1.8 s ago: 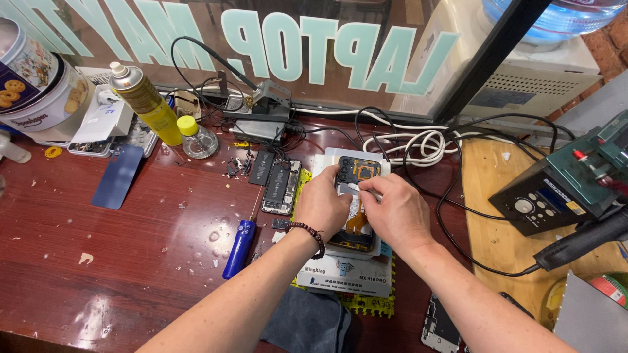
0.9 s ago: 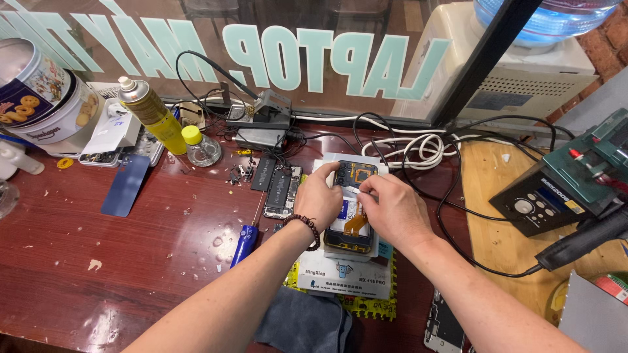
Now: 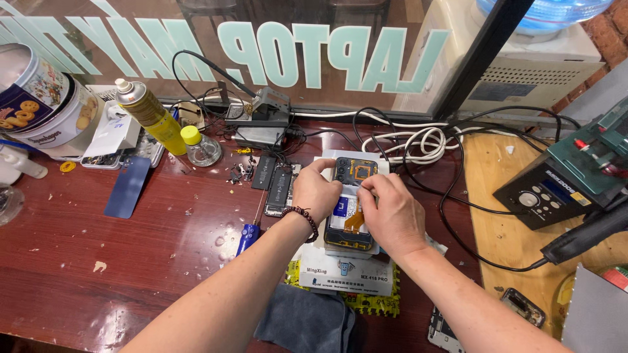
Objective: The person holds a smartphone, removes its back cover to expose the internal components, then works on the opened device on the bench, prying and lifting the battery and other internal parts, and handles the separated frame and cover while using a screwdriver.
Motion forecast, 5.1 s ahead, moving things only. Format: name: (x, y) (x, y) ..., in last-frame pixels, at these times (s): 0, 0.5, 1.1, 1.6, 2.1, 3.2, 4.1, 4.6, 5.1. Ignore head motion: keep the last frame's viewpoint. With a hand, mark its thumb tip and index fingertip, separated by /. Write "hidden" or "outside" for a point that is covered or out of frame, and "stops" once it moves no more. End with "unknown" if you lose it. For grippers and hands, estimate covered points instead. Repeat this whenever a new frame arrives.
flat metal pry tool: (355, 187) (359, 185) (361, 184) (360, 184) (361, 186) (357, 186) (354, 180) (365, 167) (360, 165)
right hand: (361, 191)/(366, 188) (366, 187)/(369, 188) (368, 186)/(368, 184) (367, 184)/(368, 185) (363, 188)/(366, 190) (362, 192)/(366, 189) (362, 189)/(366, 190) (374, 174)/(373, 167) (363, 171)/(366, 164)

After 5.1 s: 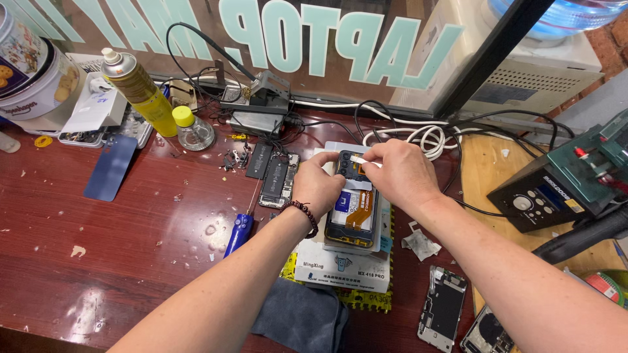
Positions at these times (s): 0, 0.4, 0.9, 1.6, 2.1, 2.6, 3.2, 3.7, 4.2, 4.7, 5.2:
flat metal pry tool: (362, 161) (359, 159) (357, 161) (355, 164) (355, 164) (352, 169) (350, 174) (352, 173) (351, 173) (358, 174) (376, 169)
left hand: (340, 180)/(339, 159) (341, 180)/(339, 158) (339, 179)/(338, 157) (340, 182)/(345, 149) (341, 180)/(347, 151) (341, 181)/(346, 156) (340, 180)/(343, 154) (339, 182)/(343, 153) (339, 182)/(342, 154) (341, 184)/(332, 154) (334, 170)/(324, 165)
right hand: (364, 167)/(367, 160) (363, 165)/(364, 162) (365, 165)/(363, 166) (361, 171)/(360, 174) (363, 169)/(362, 170) (356, 175)/(358, 174) (357, 179)/(358, 180) (360, 179)/(362, 180) (358, 176)/(363, 177) (366, 177)/(368, 175) (373, 176)/(378, 170)

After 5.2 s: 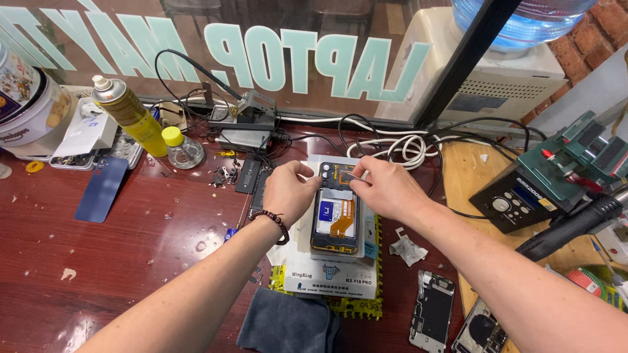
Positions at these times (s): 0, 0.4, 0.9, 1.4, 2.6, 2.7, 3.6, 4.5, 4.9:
flat metal pry tool: (357, 177) (338, 189) (337, 192) (336, 193) (366, 164) (364, 162) (349, 166) (368, 179) (332, 192)
left hand: (319, 181)/(309, 176) (326, 190)/(316, 187) (325, 189)/(318, 186) (325, 191)/(317, 186) (296, 215)/(295, 214) (285, 219)/(284, 219) (324, 179)/(324, 169) (322, 200)/(319, 198) (322, 183)/(322, 191)
right hand: (355, 184)/(359, 179) (345, 195)/(344, 189) (343, 198)/(348, 196) (343, 198)/(348, 194) (362, 179)/(366, 182) (363, 176)/(366, 179) (339, 179)/(352, 169) (365, 184)/(362, 178) (335, 201)/(331, 190)

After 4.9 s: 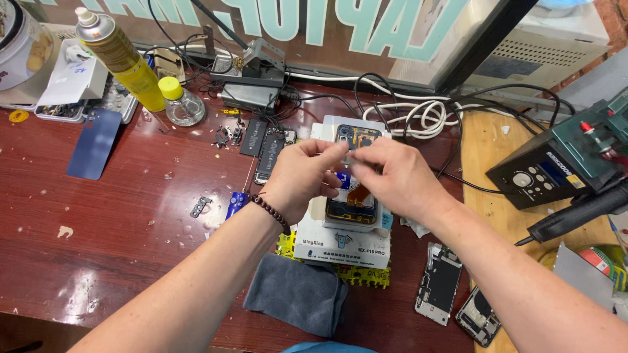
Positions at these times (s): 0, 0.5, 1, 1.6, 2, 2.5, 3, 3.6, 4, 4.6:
flat metal pry tool: (351, 157) (350, 174) hidden hidden hidden hidden hidden hidden hidden hidden
left hand: (341, 147)/(340, 155) (314, 142)/(326, 149) (339, 157)/(334, 161) (347, 163)/(333, 163) (346, 163)/(331, 164) (346, 163)/(333, 163) stops
right hand: (355, 167)/(351, 155) (366, 152)/(360, 140) (352, 149)/(362, 148) (353, 147)/(364, 147) (351, 146)/(368, 154) (375, 134)/(368, 135) (362, 167)/(359, 147) (364, 161)/(359, 144) (365, 165)/(359, 149) (366, 159)/(363, 147)

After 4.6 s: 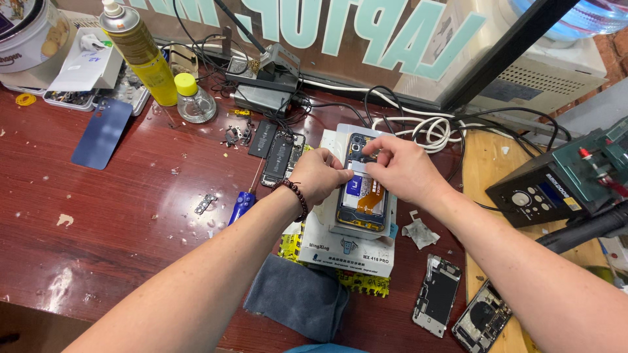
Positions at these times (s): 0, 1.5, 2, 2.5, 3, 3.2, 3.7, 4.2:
smartphone with open back: (364, 182) (367, 183) (368, 183) (367, 181) (365, 186) (361, 183) (364, 183) (385, 174)
flat metal pry tool: hidden hidden hidden (319, 211) (236, 195) (212, 190) (181, 208) hidden
left hand: (353, 172)/(340, 173) (356, 175)/(343, 175) (357, 175)/(343, 175) (305, 149)/(326, 164) (284, 157)/(287, 166) (213, 172)/(217, 167) (187, 197)/(183, 190) (264, 151)/(263, 150)
right hand: (370, 169)/(368, 157) (369, 163)/(378, 160) (366, 160)/(374, 157) (363, 203)/(361, 203) (353, 200)/(382, 171) (329, 205)/(374, 157) (336, 201)/(380, 165) (381, 176)/(390, 154)

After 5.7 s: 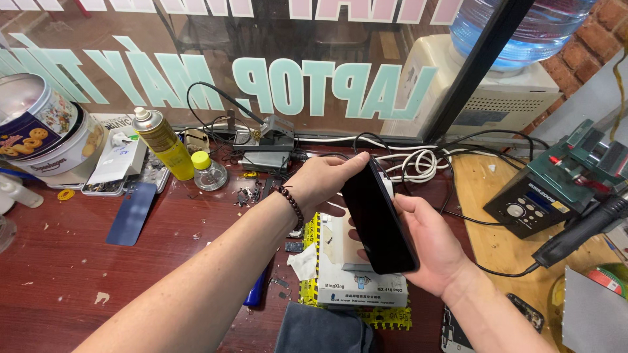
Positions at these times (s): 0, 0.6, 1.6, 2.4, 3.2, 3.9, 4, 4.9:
smartphone with open back: (378, 218) (377, 216) (379, 216) (376, 218) (377, 218) (385, 219) (382, 220) (387, 200)
left hand: (365, 156)/(359, 173) (360, 154)/(361, 173) (332, 146)/(356, 177) (334, 160)/(360, 188) (327, 159)/(358, 190) (362, 183)/(356, 193) (346, 174)/(352, 189) (385, 235)/(343, 157)
right hand: (400, 197)/(359, 204) (393, 195)/(356, 204) (389, 194)/(358, 207) (383, 195)/(354, 209) (387, 196)/(354, 207) (390, 196)/(357, 208) (390, 195)/(358, 208) (403, 177)/(369, 185)

